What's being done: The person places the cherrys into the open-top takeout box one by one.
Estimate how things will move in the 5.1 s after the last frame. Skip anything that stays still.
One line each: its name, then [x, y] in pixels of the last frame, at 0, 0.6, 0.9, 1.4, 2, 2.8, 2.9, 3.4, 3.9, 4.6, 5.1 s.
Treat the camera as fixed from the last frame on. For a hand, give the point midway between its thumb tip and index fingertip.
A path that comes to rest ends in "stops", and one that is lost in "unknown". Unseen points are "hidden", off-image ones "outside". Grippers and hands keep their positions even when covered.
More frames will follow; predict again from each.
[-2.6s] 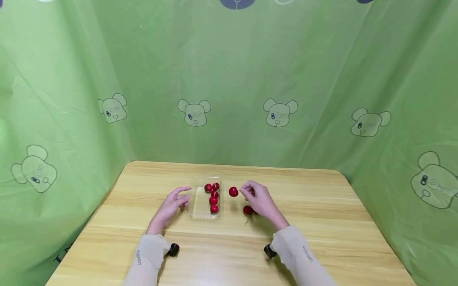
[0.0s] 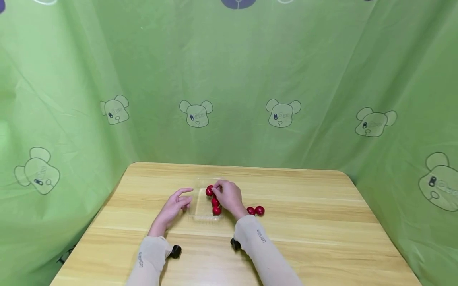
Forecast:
right hand: [224, 189] [225, 190] [224, 191] [225, 189] [227, 186] [250, 190] [253, 192] [262, 208] [261, 220] [259, 223] [258, 217]

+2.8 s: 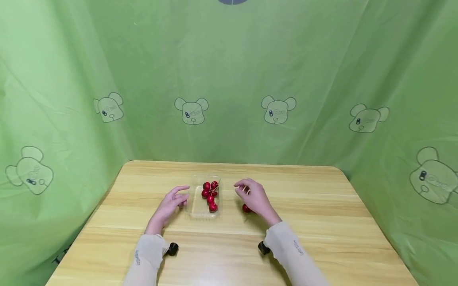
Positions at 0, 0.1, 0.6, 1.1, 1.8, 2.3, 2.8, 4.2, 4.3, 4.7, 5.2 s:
red cherry with stem: [246, 208] [246, 208] [246, 208] [246, 208] [245, 207] [245, 204] [244, 205] [237, 207] [236, 208] [237, 206] [238, 203]
right hand: [246, 187] [249, 188] [258, 204] [257, 216] [255, 220] [254, 214] [256, 202] [258, 204] stops

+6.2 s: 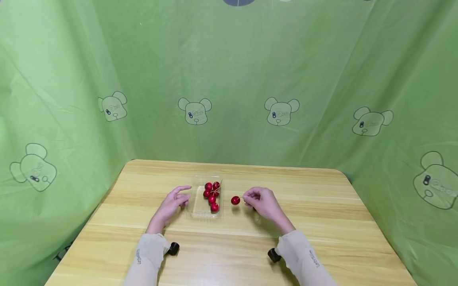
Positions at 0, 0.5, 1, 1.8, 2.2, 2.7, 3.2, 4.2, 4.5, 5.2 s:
red cherry with stem: [235, 200] [228, 194] [221, 194] [207, 195] [206, 197] [207, 199] [206, 200] [207, 201] [207, 201] [207, 205]
right hand: [255, 197] [247, 191] [239, 190] [226, 191] [223, 192] [222, 193] [223, 194] [225, 193] [226, 193] [229, 190]

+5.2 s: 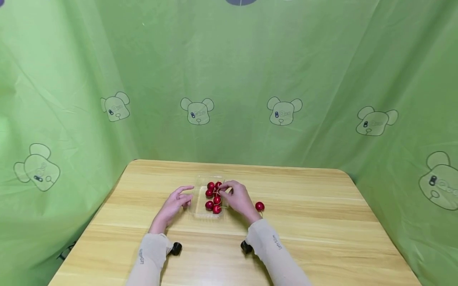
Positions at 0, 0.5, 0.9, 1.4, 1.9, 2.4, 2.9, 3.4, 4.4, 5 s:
red cherry with stem: [260, 207] [260, 207] [260, 207] [260, 207] [259, 206] [259, 207] [258, 206] [257, 201] [255, 196] [252, 194]
right hand: [231, 190] [248, 189] [263, 191] [273, 201] [273, 211] [275, 211] [275, 209] [275, 205] [274, 199] [271, 197]

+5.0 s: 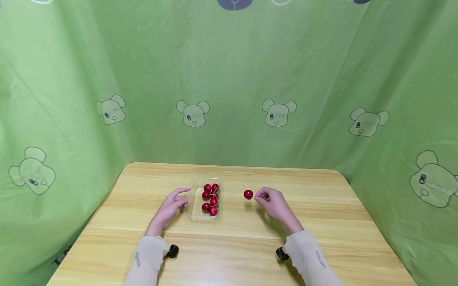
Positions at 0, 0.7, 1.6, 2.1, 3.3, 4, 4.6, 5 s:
red cherry with stem: [248, 195] [241, 192] [223, 189] [215, 192] [204, 201] [205, 209] [204, 212] [205, 213]
right hand: [267, 198] [259, 195] [242, 192] [233, 193] [223, 200] [220, 205] stops

